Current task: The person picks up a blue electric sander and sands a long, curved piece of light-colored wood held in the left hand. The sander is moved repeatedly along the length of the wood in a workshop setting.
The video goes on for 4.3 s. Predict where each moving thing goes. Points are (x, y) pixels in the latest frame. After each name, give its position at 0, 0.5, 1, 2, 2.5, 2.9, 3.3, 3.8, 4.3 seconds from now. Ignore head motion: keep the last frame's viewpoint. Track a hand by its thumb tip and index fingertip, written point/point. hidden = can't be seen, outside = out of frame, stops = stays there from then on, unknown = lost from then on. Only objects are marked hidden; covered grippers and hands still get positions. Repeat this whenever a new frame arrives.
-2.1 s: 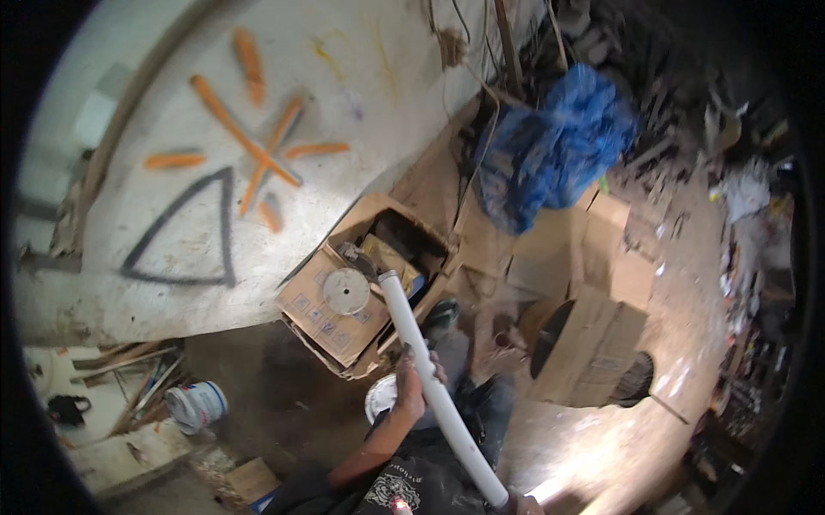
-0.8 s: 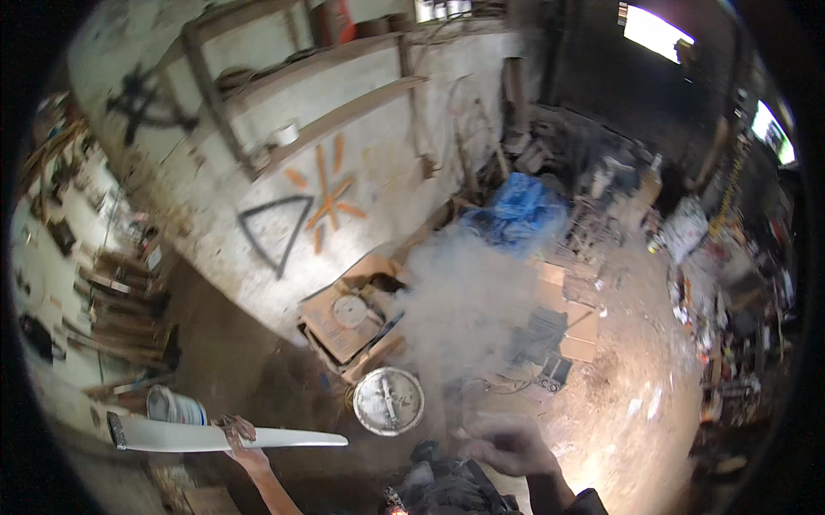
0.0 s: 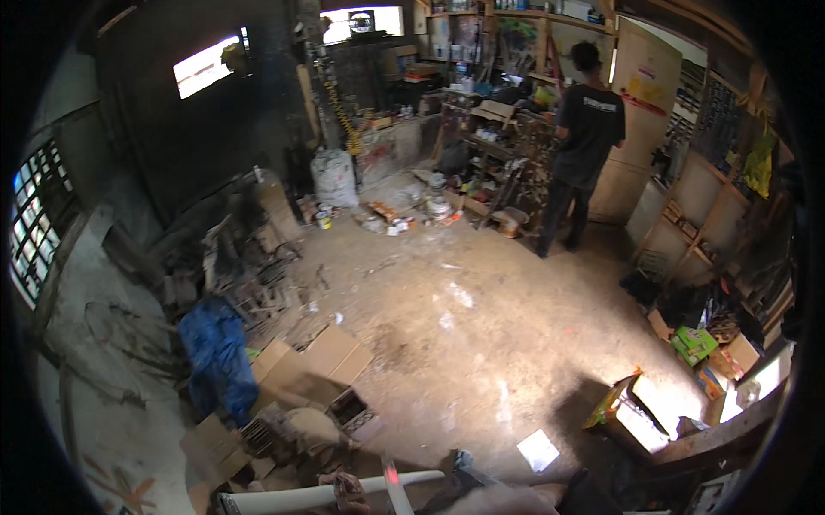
long curved light-colored wooden sheath: (329, 494) (348, 418) (379, 504) hidden hidden hidden hidden hidden hidden
lit cigarette: (397, 489) (462, 278) hidden hidden hidden hidden hidden hidden hidden
left hand: (346, 468)/(336, 457) (362, 393)/(354, 386) (375, 480)/(364, 481) unknown
right hand: outside (461, 293)/(470, 293) (399, 335)/(395, 323) outside unknown

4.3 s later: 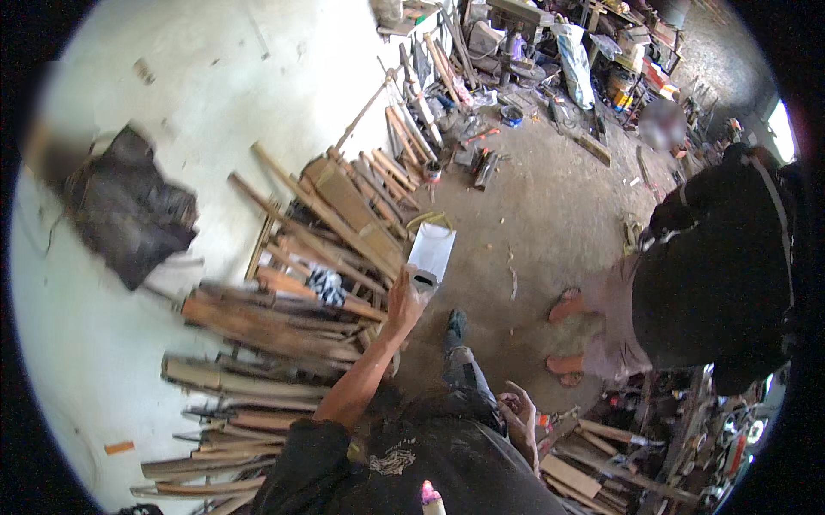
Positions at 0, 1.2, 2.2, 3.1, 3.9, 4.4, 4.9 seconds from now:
long curved light-colored wooden sheath: (416, 291) (461, 112) (480, 197) (479, 219) (476, 195) (468, 190) (463, 173)
lit cigarette: hidden hidden hidden (432, 200) (459, 155) (459, 153) (476, 119)
left hand: (430, 289)/(418, 281) (463, 111)/(458, 112) (481, 195)/(482, 204) (495, 208)/(497, 218) (487, 184)/(489, 192) (484, 177)/(484, 185) (482, 161)/(480, 168)
right hand: (500, 405)/(508, 386) (523, 68)/(525, 72) (423, 103)/(419, 109) (438, 199)/(435, 196) (464, 156)/(463, 153) (464, 155)/(464, 152) (478, 122)/(481, 120)

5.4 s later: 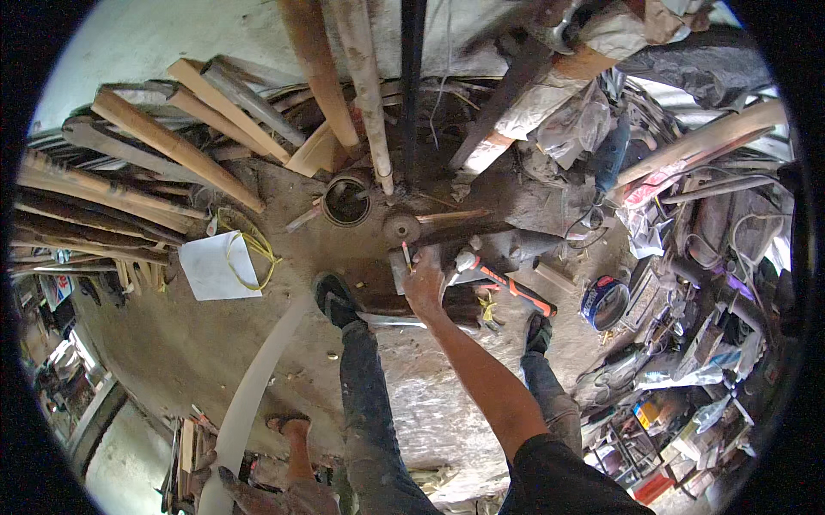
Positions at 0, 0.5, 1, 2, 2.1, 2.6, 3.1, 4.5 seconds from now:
long curved light-colored wooden sheath: (247, 399) (247, 389) (272, 452) outside hidden hidden hidden hidden
left hand: (246, 464)/(228, 459) (305, 404)/(284, 396) (330, 444)/(304, 440) (667, 513)/(667, 488) unknown
right hand: (402, 261)/(419, 259) (525, 262)/(536, 255) (601, 137)/(616, 153) unknown

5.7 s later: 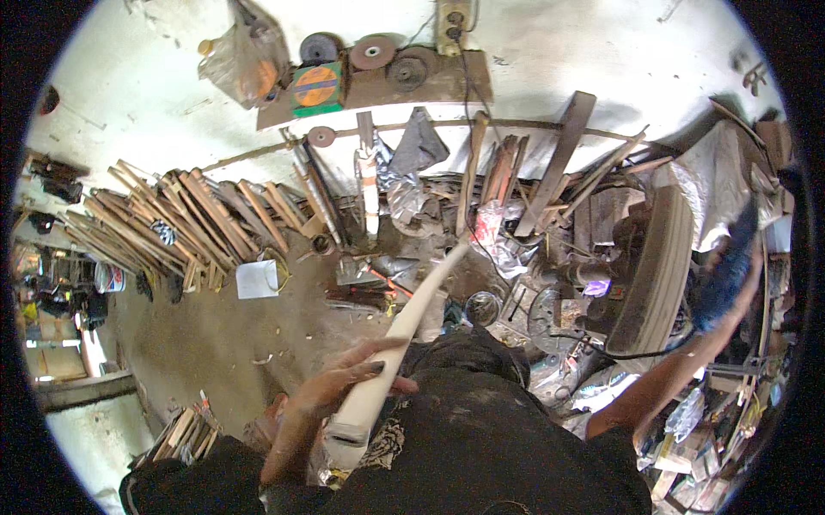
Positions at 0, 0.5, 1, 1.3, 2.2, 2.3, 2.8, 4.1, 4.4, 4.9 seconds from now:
long curved light-colored wooden sheath: (391, 354) (391, 278) (425, 271) (423, 268) (433, 278) (431, 275) (427, 276) (422, 277) (428, 277) (427, 281)
blue corded electric sander: (728, 273) (757, 413) (644, 462) (637, 441) (477, 382) (474, 390) (461, 385) (461, 391) (450, 381) (444, 381)
left hand: (378, 366)/(396, 351) (390, 293)/(401, 290) (421, 287)/(433, 283) (423, 289)/(431, 283) (447, 293)/(446, 295) (443, 297)/(443, 300) (438, 294)/(437, 299) (431, 296)/(433, 297) (437, 288)/(435, 294) (436, 296)/(435, 301)

